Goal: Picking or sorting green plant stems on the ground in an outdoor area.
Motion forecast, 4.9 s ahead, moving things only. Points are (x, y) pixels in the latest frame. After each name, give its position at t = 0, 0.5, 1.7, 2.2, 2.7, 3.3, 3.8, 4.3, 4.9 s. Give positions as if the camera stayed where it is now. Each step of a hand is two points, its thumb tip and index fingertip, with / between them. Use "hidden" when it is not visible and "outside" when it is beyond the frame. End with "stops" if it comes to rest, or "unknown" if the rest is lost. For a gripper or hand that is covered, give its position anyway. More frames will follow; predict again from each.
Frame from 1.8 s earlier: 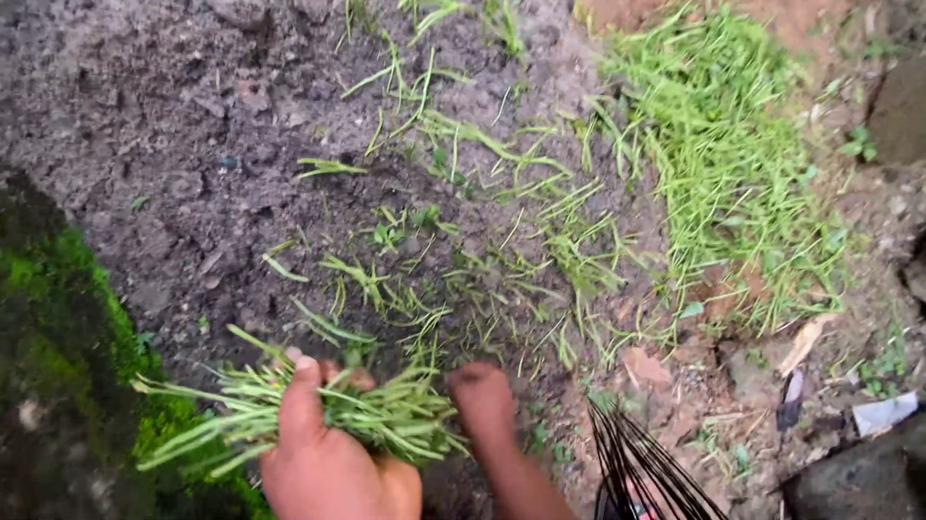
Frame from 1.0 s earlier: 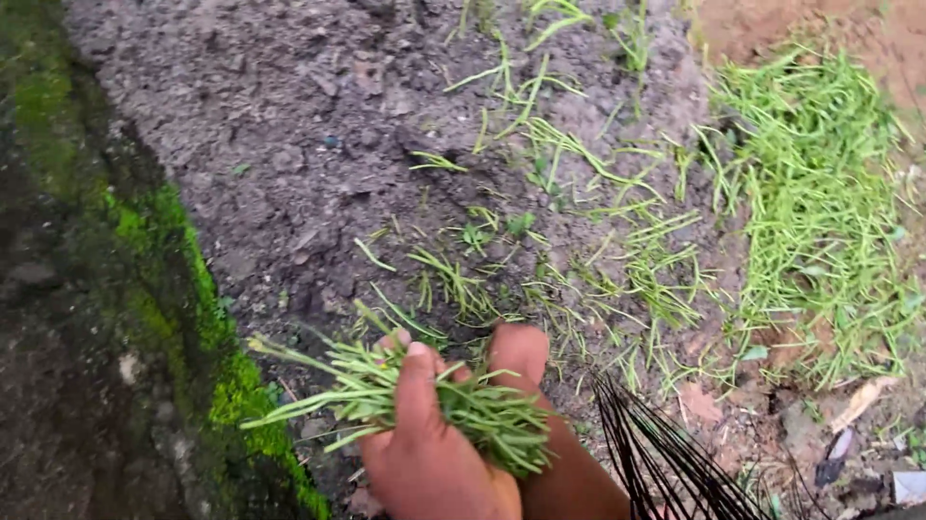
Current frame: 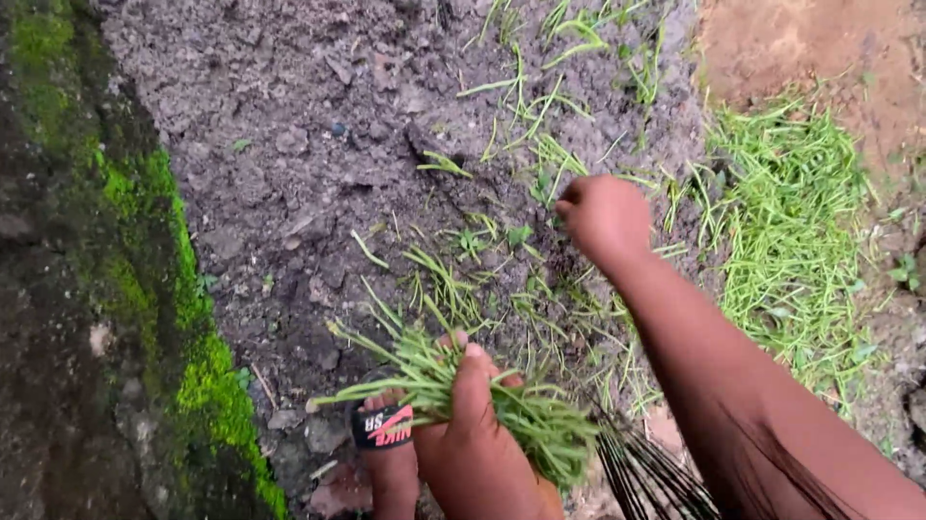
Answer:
bundle of green stems: (475, 397) (500, 389) (465, 395) (540, 423) (523, 415) (515, 398) (513, 423) (494, 416) (490, 393)
single green stem: hidden hidden hidden hidden hidden (559, 403) (756, 364) (633, 253) hidden
left hand: (470, 358)/(458, 343) (412, 409)/(404, 389) (385, 402)/(382, 384) (447, 405)/(444, 387) (388, 400)/(386, 389) (380, 405)/(379, 394) (380, 404)/(380, 392) (383, 410)/(381, 391) (403, 414)/(396, 389)
right hand: (559, 208)/(569, 204) (540, 208)/(557, 205) (544, 282)/(545, 256) (657, 381)/(645, 379) (784, 348)/(758, 355) (592, 431)/(598, 415) (782, 290)/(772, 301) (611, 246)/(612, 253) (468, 219)/(475, 213)

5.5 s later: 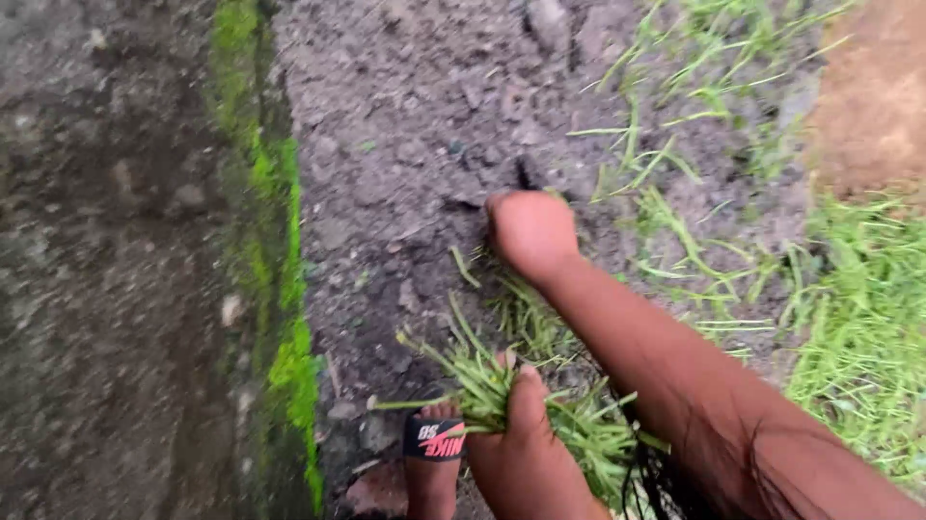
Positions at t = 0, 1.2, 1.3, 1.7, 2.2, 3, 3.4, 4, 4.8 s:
bundle of green stems: (528, 407) (529, 385) (526, 383) (525, 412) (560, 466) outside outside outside (588, 509)
single green stem: hidden hidden hidden hidden hidden hidden hidden outside (704, 455)
left hand: (484, 414)/(472, 380) (419, 461)/(427, 443) (422, 443)/(432, 426) (534, 370)/(512, 344) (572, 425)/(568, 418) (654, 513)/(642, 488) (640, 506)/(630, 485) (589, 470)/(589, 470) (586, 451)/(575, 434)
right hand: (502, 233)/(504, 228) (489, 219)/(496, 214) (483, 215)/(497, 209) (610, 291)/(611, 309) unknown

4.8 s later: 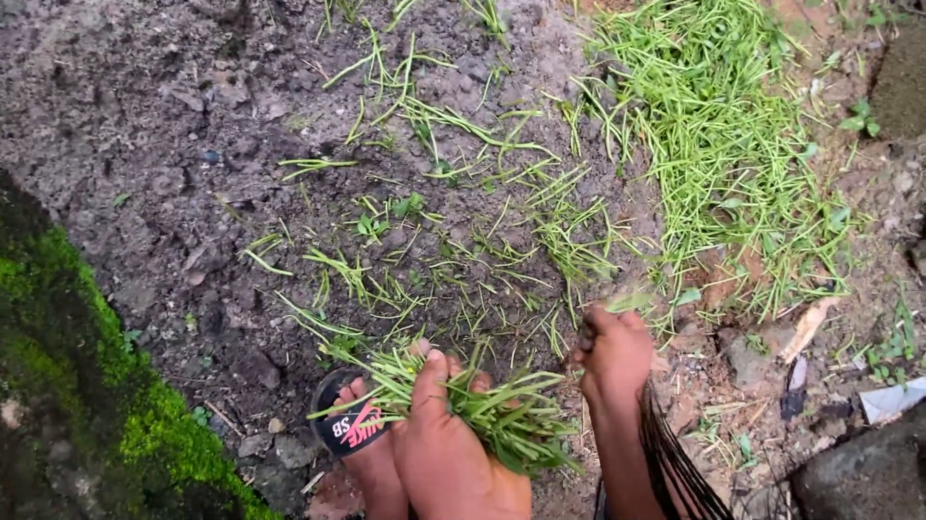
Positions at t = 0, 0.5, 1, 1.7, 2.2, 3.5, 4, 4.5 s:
bundle of green stems: (463, 407) (476, 404) (483, 403) (494, 404) (492, 404) (501, 402) (494, 401) (489, 400)
single green stem: (619, 303) (600, 296) (591, 295) hidden hidden hidden hidden hidden
left hand: (433, 359)/(429, 350) (445, 354)/(438, 344) (449, 358)/(439, 348) (462, 358)/(450, 346) (455, 354)/(450, 345) (466, 351)/(461, 341) (462, 348)/(459, 340) (457, 348)/(454, 340)
right hand: (592, 312)/(594, 312) (579, 293)/(582, 290) (573, 293)/(578, 288) (553, 283)/(565, 274) (550, 301)/(565, 285) (550, 291)/(556, 265) (555, 307)/(556, 277) (558, 313)/(560, 285)

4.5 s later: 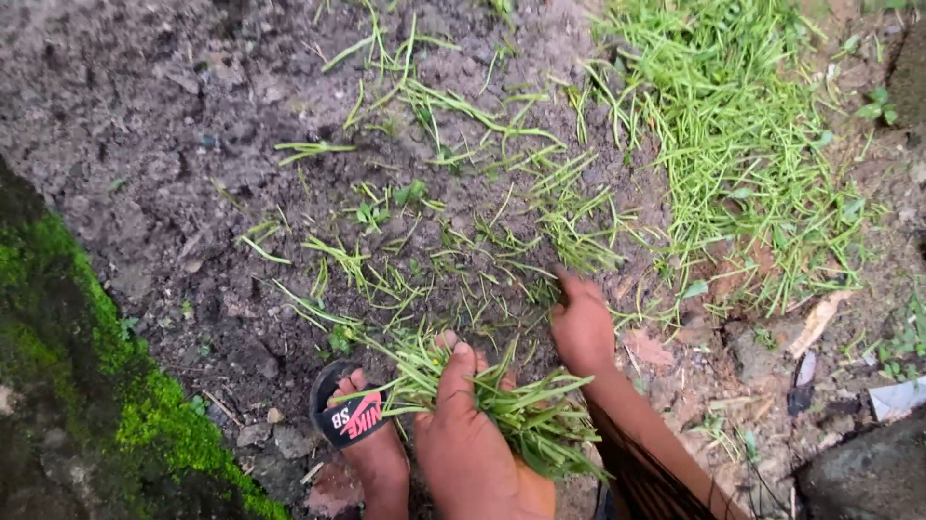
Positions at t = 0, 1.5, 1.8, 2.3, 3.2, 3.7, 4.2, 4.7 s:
bundle of green stems: (489, 402) (481, 407) (479, 401) (435, 391) (459, 384) (489, 394) (481, 401) (460, 402)
left hand: (456, 347)/(453, 338) (473, 361)/(463, 341) (462, 356)/(451, 332) (412, 350)/(406, 335) (442, 335)/(446, 311) (466, 335)/(484, 321) (447, 341)/(475, 351) (404, 342)/(424, 333)
right hand: (560, 306)/(562, 277) (594, 303)/(590, 293) (606, 370)/(589, 344) (552, 401)/(550, 382) (571, 400)/(564, 376) (570, 455)/(578, 436) outside/(617, 506) (888, 385)/(851, 395)

